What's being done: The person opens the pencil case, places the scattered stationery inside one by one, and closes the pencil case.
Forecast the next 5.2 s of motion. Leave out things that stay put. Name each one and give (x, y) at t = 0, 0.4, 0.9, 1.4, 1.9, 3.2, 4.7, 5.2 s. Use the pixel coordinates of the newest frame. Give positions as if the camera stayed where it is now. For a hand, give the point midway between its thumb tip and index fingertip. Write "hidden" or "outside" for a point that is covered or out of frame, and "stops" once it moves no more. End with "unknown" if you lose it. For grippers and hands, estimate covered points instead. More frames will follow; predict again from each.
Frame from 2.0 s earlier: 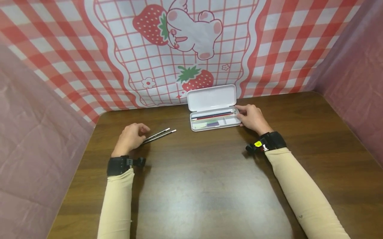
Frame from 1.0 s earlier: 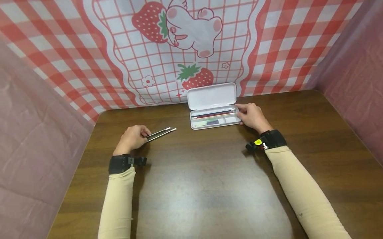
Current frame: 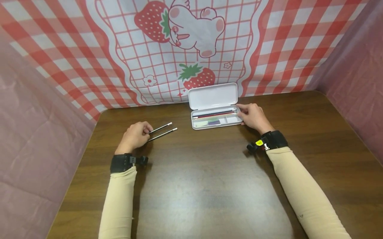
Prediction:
dark pencil with white eraser: (153, 131) (152, 124) (150, 120) (153, 120) (151, 115) (165, 113) (184, 114) (190, 113)
left hand: (154, 133) (153, 126) (151, 122) (154, 122) (152, 117) (167, 114) (185, 114) (191, 114)

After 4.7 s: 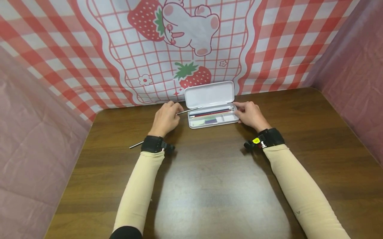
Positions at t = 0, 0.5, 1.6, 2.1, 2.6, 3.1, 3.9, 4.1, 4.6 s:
dark pencil with white eraser: (180, 113) (186, 112) (201, 111) (206, 109) (210, 108) (212, 110) (213, 111) (213, 111) (210, 112)
left hand: (182, 114) (187, 113) (201, 112) (206, 109) (210, 108) (213, 111) (213, 112) (213, 113) (213, 109)

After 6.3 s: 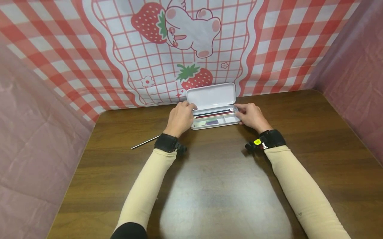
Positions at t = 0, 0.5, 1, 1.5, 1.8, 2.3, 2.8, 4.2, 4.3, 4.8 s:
left hand: (197, 110) (190, 114) (180, 116) (170, 118) (164, 119) (162, 122) (163, 130) (160, 136) stops

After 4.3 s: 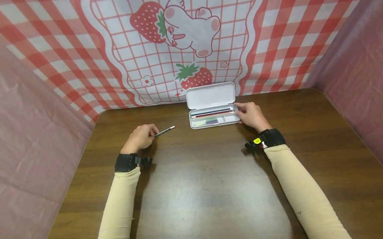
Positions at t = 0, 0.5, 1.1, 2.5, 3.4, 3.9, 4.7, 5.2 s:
dark pencil with white eraser: (155, 135) (156, 134) (154, 125) (154, 118) (154, 109) (161, 109) (175, 109) (183, 111)
left hand: (159, 135) (159, 134) (157, 126) (157, 118) (157, 109) (163, 110) (180, 109) (186, 111)

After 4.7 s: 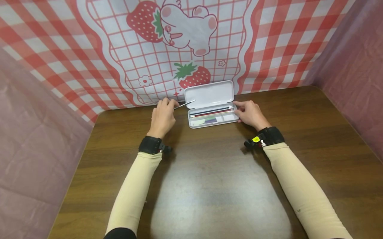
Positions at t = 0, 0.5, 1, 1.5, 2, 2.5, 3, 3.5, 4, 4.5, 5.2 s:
dark pencil with white eraser: (174, 109) (181, 110) (190, 108) (200, 108) (209, 107) stops
left hand: (178, 109) (185, 111) (193, 109) (204, 108) (212, 108) (216, 109) (216, 111) (217, 110) (224, 102) (224, 101) (211, 101)

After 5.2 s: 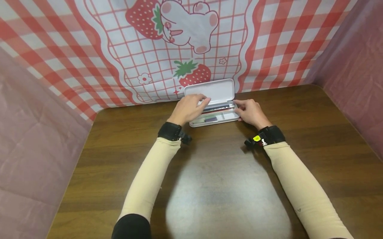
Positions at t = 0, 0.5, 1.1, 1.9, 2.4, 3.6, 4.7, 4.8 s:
left hand: (212, 99) (196, 99) (189, 101) (194, 110) (196, 117) stops
right hand: (236, 106) (236, 106) (236, 105) (236, 106) (237, 106) (226, 83) (226, 95) (225, 99)

